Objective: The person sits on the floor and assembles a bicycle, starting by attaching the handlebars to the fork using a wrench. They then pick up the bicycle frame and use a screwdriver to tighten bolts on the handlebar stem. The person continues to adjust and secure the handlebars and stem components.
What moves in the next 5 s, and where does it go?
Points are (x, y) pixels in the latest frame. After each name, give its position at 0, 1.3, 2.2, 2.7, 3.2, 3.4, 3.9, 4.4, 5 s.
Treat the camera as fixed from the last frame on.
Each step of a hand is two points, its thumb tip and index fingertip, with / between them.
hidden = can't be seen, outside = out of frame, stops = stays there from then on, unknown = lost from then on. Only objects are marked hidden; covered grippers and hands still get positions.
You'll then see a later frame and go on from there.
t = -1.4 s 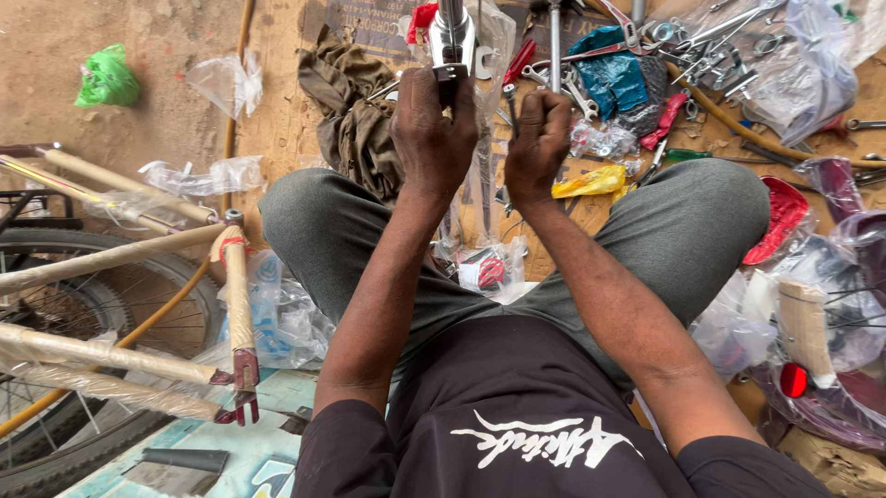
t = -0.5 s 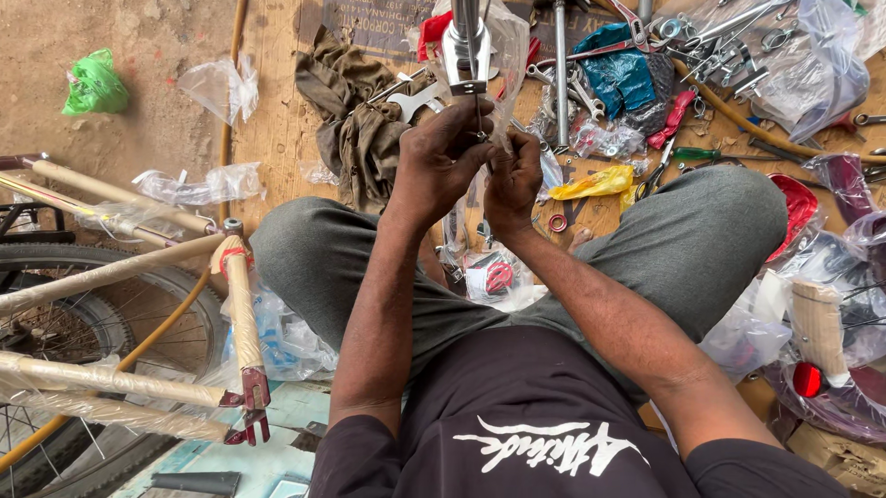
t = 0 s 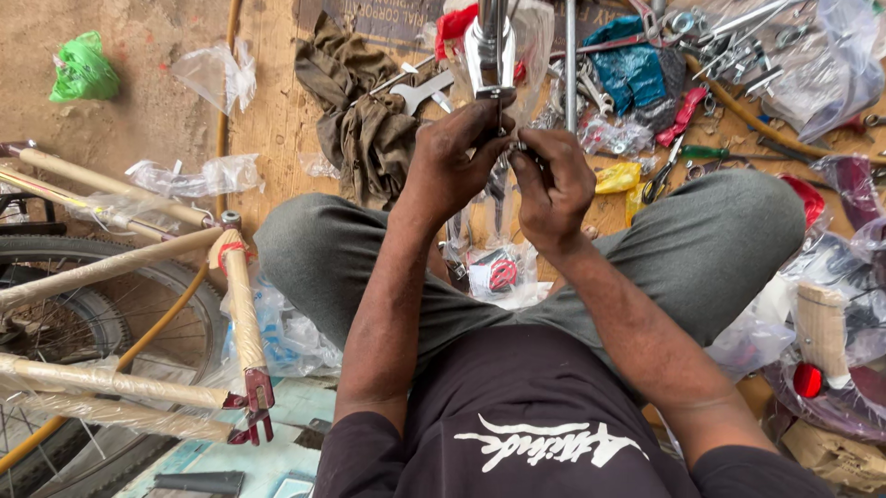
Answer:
chrome handlebar and fork assembly: (490, 53) (491, 57) (494, 54) (489, 55) (505, 47) (509, 46) (500, 47) stops
brake stirrup with rod and pinch bolt: (515, 149) (501, 163) (500, 150) (505, 145) (497, 153) (499, 152) (502, 145) (496, 139) (495, 134)
left hand: (509, 139)/(508, 99) (508, 114)/(508, 114) (510, 117)/(507, 109) (509, 118)/(508, 111) (509, 125)/(512, 111) (514, 121)/(516, 108) (479, 146)/(485, 111) (502, 156)/(491, 122) (504, 146)/(493, 143)
right hand: (518, 151)/(527, 138) (514, 153)/(510, 142) (497, 150)/(509, 149) (499, 150)/(514, 149) (500, 152)/(515, 144) (503, 154)/(518, 146) (504, 143)/(520, 136) (493, 146)/(511, 143) (483, 138)/(504, 139)

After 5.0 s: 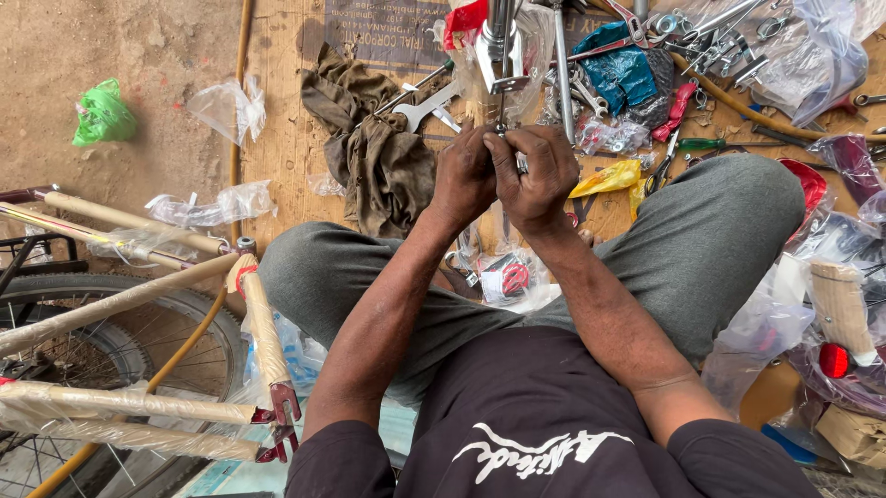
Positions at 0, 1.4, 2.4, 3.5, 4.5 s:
brake stirrup with rod and pinch bolt: (500, 133) (504, 182) (499, 136) stops
right hand: (489, 136)/(509, 135) (494, 125)/(504, 114) (486, 138)/(513, 136) (496, 145)/(508, 143) (499, 138)/(502, 136)

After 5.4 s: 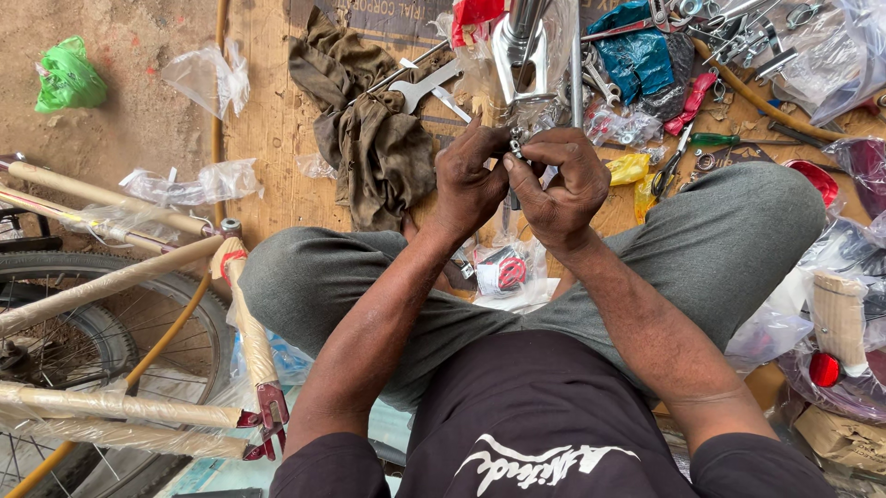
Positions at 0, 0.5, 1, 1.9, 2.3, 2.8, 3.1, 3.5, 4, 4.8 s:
chrome handlebar and fork assembly: (522, 50) (523, 50) (524, 48) (524, 46) (529, 47) (511, 53) (508, 51) (514, 56) (505, 62) (520, 48)
brake stirrup with rod and pinch bolt: (515, 149) (518, 144) (518, 142) (521, 133) (518, 142) (519, 132) (513, 154) (521, 154) (513, 144) (511, 149)
left hand: (520, 155)/(508, 138) (517, 151)/(509, 141) (516, 150)/(511, 141) (522, 149)/(516, 138) (516, 151)/(511, 144) (515, 152)/(512, 146) (520, 160)/(506, 146) (517, 160)/(515, 154) (516, 151)/(503, 160) (519, 157)/(511, 166)
right hand: (511, 160)/(529, 153) (512, 157)/(530, 152) (513, 154)/(531, 154) (514, 145)/(536, 131) (513, 154)/(512, 129) (519, 138)/(513, 134) (504, 179)/(511, 137) (507, 170)/(517, 141) (507, 154)/(503, 144) (577, 98)/(562, 88)

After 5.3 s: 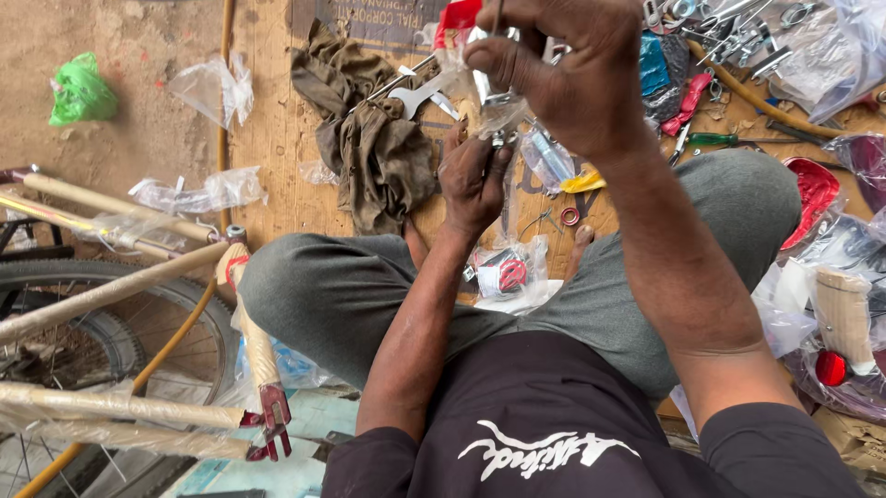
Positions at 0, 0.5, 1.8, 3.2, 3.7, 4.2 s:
chrome handlebar and fork assembly: (493, 77) (487, 69) (482, 64) (485, 44) (493, 43) (519, 18)
brake stirrup with rod and pinch bolt: (500, 140) (499, 139) (502, 129) (501, 130) (505, 124) (509, 121)
left hand: (507, 143)/(501, 151) (509, 143)/(499, 155) (506, 135)/(504, 134) (520, 128)/(515, 114) (509, 103)/(508, 90) (519, 97)/(519, 81)
right hand: (480, 46)/(487, 32) (495, 49)/(508, 66) (485, 38)/(501, 68) (513, 151)/(516, 143) (502, 142)/(501, 129) (512, 130)/(510, 122)

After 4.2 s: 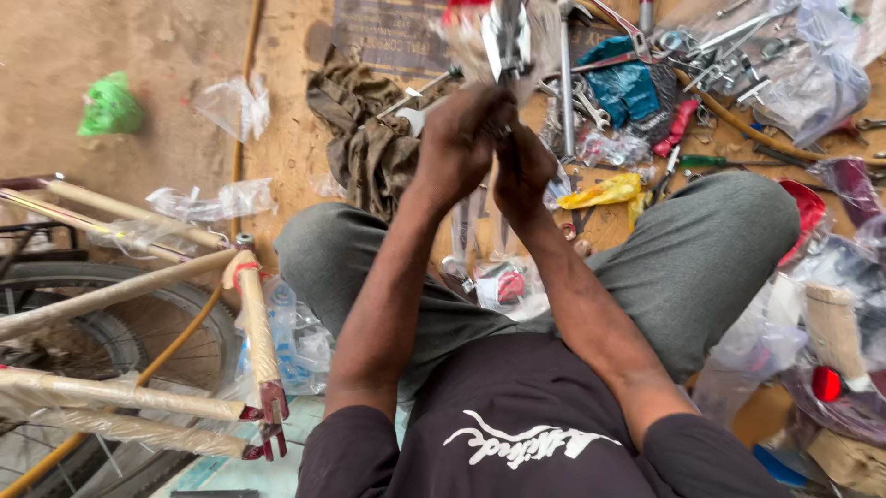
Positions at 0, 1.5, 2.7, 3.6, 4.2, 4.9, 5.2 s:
chrome handlebar and fork assembly: (507, 39) (499, 65) (488, 64) (488, 67) (487, 71) (488, 76) (483, 64)
brake stirrup with rod and pinch bolt: (501, 133) (539, 237) (521, 160) (536, 162) (538, 159) (534, 170) (564, 174)
left hand: (508, 107)/(508, 93) (516, 124)/(506, 122) (542, 170)/(541, 126) (534, 170)/(532, 155) (537, 169)/(535, 150) (530, 176)/(525, 152) (534, 174)/(545, 130)
right hand: (505, 141)/(503, 134) (571, 254)/(506, 221) (537, 162)/(528, 141) (549, 171)/(551, 158) (568, 174)/(557, 140) (560, 163)/(522, 164) (591, 175)/(538, 174)

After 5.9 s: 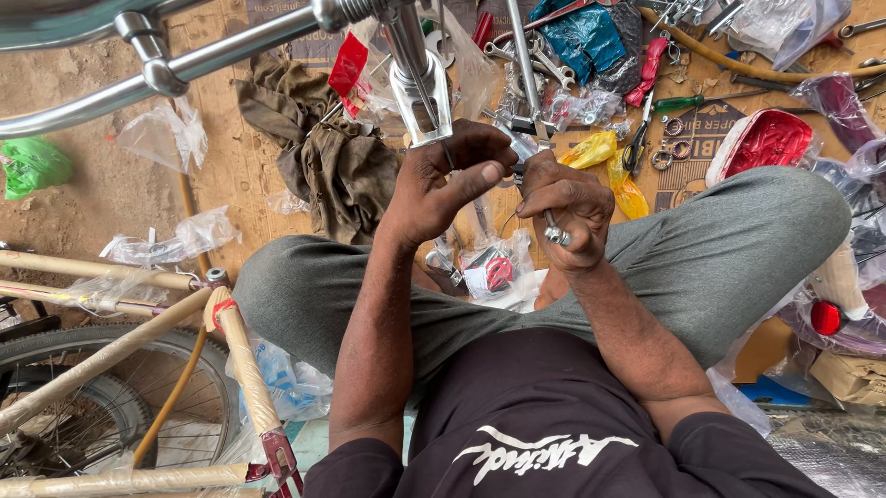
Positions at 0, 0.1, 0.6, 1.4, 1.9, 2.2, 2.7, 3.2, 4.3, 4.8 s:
chrome handlebar and fork assembly: (417, 80) (419, 81) (424, 83) (436, 97) (435, 98) (430, 97) (429, 90) (438, 91) (462, 100) (461, 101)
brake stirrup with rod and pinch bolt: (552, 228) (556, 216) (524, 187) (516, 192) (510, 187) (530, 168) (527, 185) (518, 192) (518, 195) (515, 203)
left hand: (494, 171)/(501, 144) (504, 180)/(507, 160) (505, 195)/(503, 174) (502, 205)/(493, 176) (503, 208)/(496, 167) (515, 172)/(506, 141) (508, 204)/(504, 164) (508, 207)/(504, 177) (504, 202)/(507, 158) (501, 209)/(505, 170)
right hand: (574, 233)/(525, 216) (581, 218)/(525, 208) (543, 163)/(513, 187) (523, 170)/(490, 183) (520, 161)/(491, 183) (546, 174)/(501, 161) (503, 184)/(506, 164) (496, 188)/(490, 160) (547, 201)/(520, 197) (529, 233)/(506, 200)

